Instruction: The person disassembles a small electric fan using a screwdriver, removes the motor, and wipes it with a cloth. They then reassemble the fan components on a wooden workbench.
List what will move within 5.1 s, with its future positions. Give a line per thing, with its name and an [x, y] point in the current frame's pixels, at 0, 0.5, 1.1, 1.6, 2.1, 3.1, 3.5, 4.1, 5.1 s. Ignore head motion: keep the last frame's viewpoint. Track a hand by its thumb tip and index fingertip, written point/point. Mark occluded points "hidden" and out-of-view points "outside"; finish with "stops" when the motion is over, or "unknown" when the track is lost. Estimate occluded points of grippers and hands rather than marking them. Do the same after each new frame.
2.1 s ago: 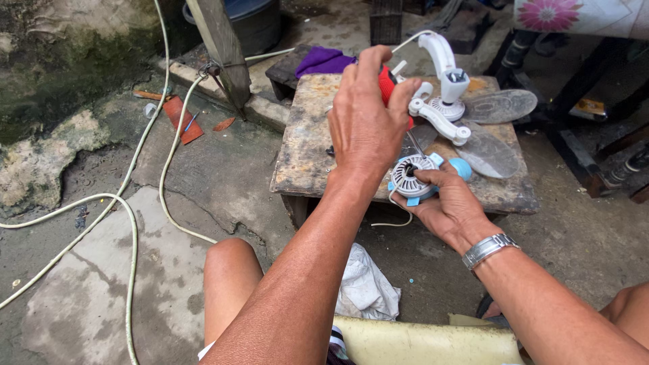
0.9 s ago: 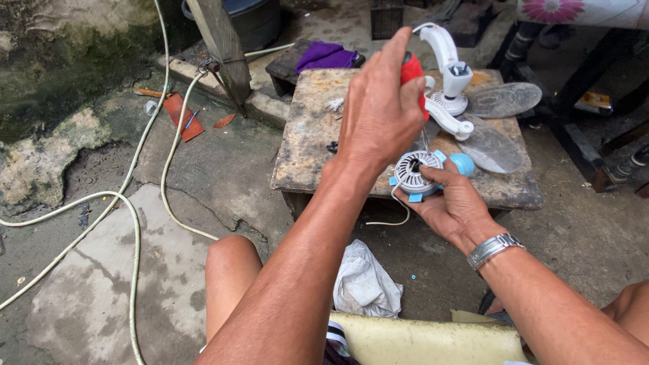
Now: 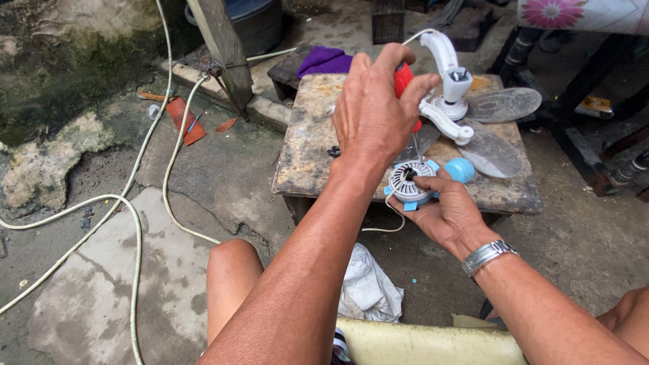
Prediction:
red-handled screwdriver: [410, 105] [408, 87] [407, 106] [411, 106] [411, 104] [415, 160] [410, 161] [407, 158] [401, 161]
white and blue fan motor housing: [412, 182] [412, 182] [410, 180] [409, 177] [410, 177] [426, 170] [423, 167] [421, 164] [418, 169]
left hand: [421, 94]/[399, 69] [425, 74]/[396, 13] [423, 88]/[391, 62] [438, 78]/[392, 77] [443, 72]/[395, 68] [434, 194]/[414, 155] [423, 184]/[408, 160] [425, 180]/[408, 156] [417, 192]/[405, 145]
right hand: [417, 178]/[417, 157] [418, 172]/[417, 160] [435, 167]/[418, 161] [423, 171]/[416, 159] [421, 170]/[416, 157] [445, 160]/[424, 152] [435, 160]/[408, 152] stops

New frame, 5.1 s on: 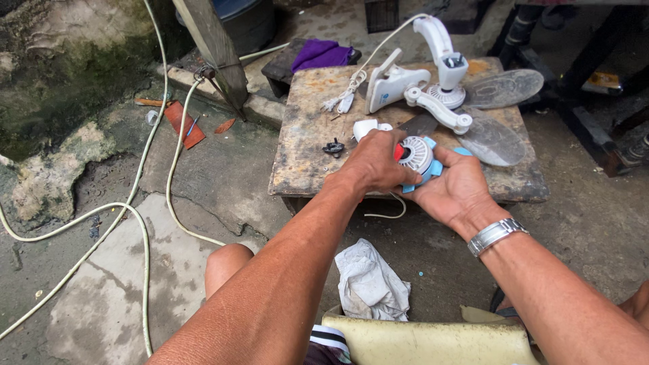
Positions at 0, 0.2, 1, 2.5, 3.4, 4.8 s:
red-handled screwdriver: [399, 152] [400, 152] [361, 191] [391, 156] [396, 150] [368, 204]
left hand: [417, 183]/[402, 135] [413, 184]/[402, 138] [411, 172]/[394, 141] [414, 182]/[401, 134] [417, 179]/[405, 132] [414, 155]/[397, 158]
right hand: [435, 147]/[409, 137] [433, 145]/[402, 140] [431, 147]/[402, 143] [426, 138]/[403, 137] [416, 144]/[406, 134] [436, 140]/[413, 140]

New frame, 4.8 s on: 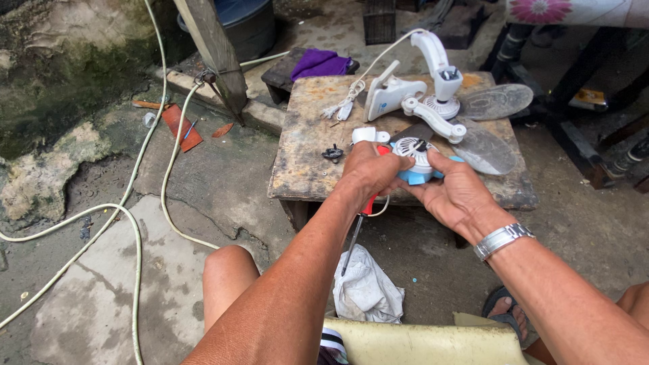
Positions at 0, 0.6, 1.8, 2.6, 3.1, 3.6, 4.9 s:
red-handled screwdriver: [366, 209] [367, 211] [401, 104] [402, 115] [401, 113] [408, 112] [409, 95]
white and blue fan motor housing: [414, 159] [415, 156] [412, 176] [417, 177] [419, 177] [426, 178] [427, 180]
left hand: [412, 162]/[395, 165] [403, 161]/[399, 164] [414, 67]/[393, 60] [416, 94]/[395, 80] [414, 95]/[395, 82] [428, 111]/[395, 73] [424, 83]/[406, 66]
right hand: [433, 148]/[411, 148] [412, 159]/[409, 145] [406, 179]/[413, 162] stops

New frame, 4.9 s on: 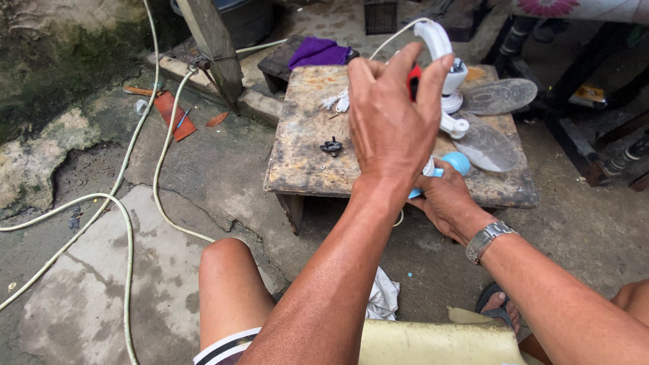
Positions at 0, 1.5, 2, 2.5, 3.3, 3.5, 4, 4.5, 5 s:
red-handled screwdriver: [415, 86] [411, 98] [419, 129] [420, 124] [418, 134] [426, 114] [416, 93] [416, 87] [407, 94]
left hand: [431, 75]/[413, 56] [423, 78]/[410, 62] [425, 64]/[416, 39] [424, 67]/[423, 40] [429, 64]/[415, 54] [429, 48]/[426, 23] [429, 77]/[418, 42] [426, 82]/[422, 45] [397, 55]/[394, 19]

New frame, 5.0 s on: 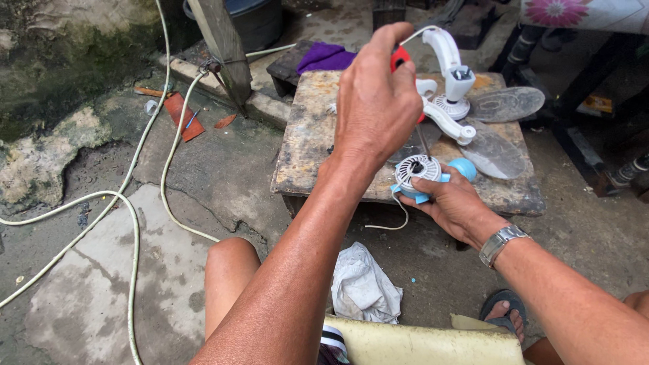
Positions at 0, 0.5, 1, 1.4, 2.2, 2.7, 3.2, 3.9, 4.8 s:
red-handled screwdriver: [412, 101] [383, 100] [383, 102] [390, 110] [401, 122] [396, 115] [388, 112] [398, 126] [326, 166]
left hand: [403, 63]/[400, 29] [381, 86]/[378, 56] [383, 95]/[381, 66] [409, 97]/[388, 72] [402, 81]/[404, 59] [390, 73]/[393, 57] [402, 75]/[395, 60] [402, 83]/[397, 59] [346, 120]/[334, 120]

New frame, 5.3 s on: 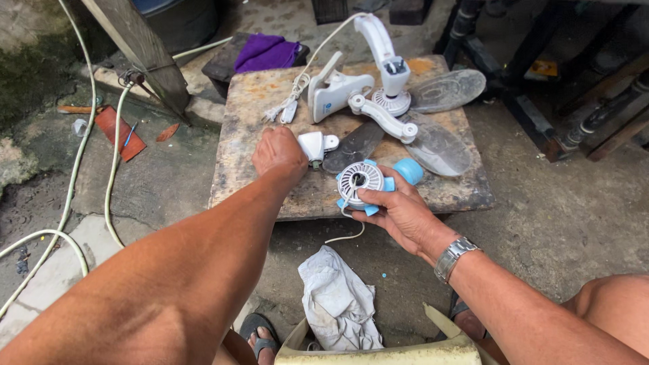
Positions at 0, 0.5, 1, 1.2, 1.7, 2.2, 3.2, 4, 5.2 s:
red-handled screwdriver: hidden hidden hidden hidden [271, 178] [294, 181] [330, 187] [343, 163] [346, 150]
left hand: [286, 143]/[281, 140] [286, 146]/[284, 147] [296, 147]/[291, 144] [295, 145]/[290, 142] [291, 138]/[291, 135] [321, 141]/[322, 140] [362, 158]/[357, 156] [367, 165]/[362, 162] [362, 155]/[359, 153]
right hand: [362, 191]/[367, 168] [363, 190]/[369, 167] [363, 189]/[368, 166] [365, 187]/[369, 164] [369, 190]/[374, 160] [372, 190]/[375, 155] [375, 169]/[363, 163] [378, 170]/[361, 171] [376, 169]/[360, 170]

